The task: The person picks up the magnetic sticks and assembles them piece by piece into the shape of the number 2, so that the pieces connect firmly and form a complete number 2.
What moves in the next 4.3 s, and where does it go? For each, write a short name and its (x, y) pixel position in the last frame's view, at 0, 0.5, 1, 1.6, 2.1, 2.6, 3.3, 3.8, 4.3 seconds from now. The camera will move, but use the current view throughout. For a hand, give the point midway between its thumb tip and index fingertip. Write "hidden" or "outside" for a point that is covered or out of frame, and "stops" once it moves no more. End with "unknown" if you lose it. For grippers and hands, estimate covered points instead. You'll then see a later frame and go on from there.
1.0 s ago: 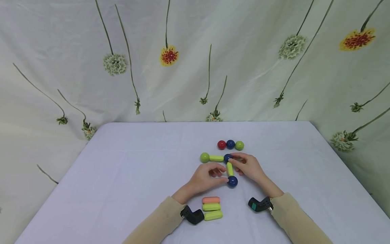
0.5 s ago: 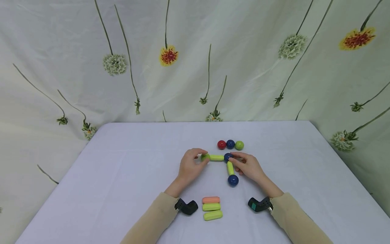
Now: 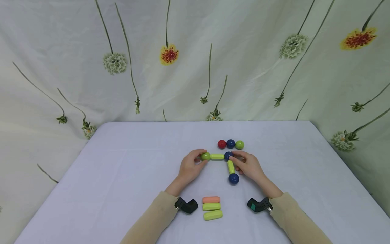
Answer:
pink magnetic stick: (211, 199) (211, 199) (211, 199) (211, 199) (211, 199) (213, 199) (214, 197) (216, 191) (221, 181)
left hand: (200, 156) (199, 156) (199, 156) (206, 178) (204, 193) (205, 196) (206, 195) (208, 188) (213, 179)

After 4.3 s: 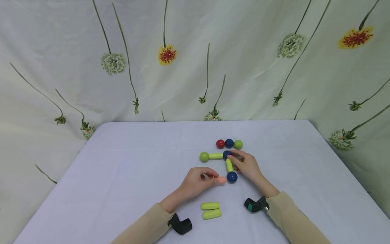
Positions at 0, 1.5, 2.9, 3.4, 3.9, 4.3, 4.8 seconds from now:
left hand: (211, 178) (211, 178) (208, 144) (211, 140) (215, 141) (214, 142) (211, 141)

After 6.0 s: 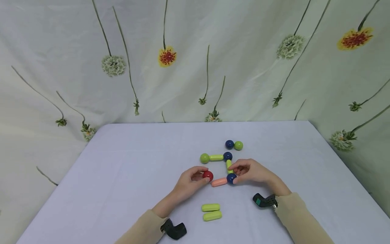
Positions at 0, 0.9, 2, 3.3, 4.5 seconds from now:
right hand: (224, 175) (224, 175) (224, 176) (220, 176) (201, 201)

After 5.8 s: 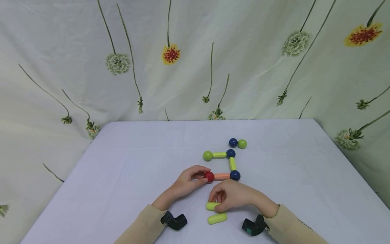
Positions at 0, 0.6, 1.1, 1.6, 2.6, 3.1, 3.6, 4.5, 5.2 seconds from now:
lime green magnetic stick: (215, 206) (216, 196) (217, 190) (217, 188) (211, 190) stops
right hand: (206, 206) (207, 194) (208, 187) (208, 185) (205, 188) (209, 184) (221, 167) (237, 145) (237, 144)

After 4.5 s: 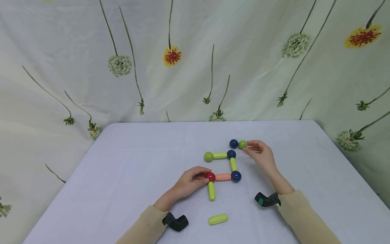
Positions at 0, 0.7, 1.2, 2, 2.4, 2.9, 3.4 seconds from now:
green magnetic ball: (243, 145) (243, 145) (243, 145) (244, 146) (245, 146) (247, 146) (247, 154)

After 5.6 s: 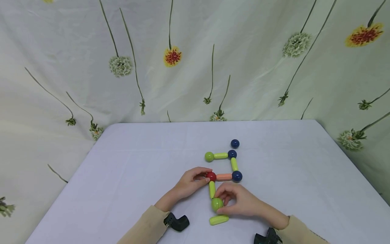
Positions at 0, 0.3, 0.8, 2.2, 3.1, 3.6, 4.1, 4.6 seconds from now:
lime green magnetic stick: (219, 220) (219, 220) (219, 220) (219, 220) (218, 219) (221, 218) (228, 214) (229, 205)
right hand: (208, 203) (207, 204) (206, 204) (204, 205) (214, 212) (216, 215) (222, 211) (224, 204)

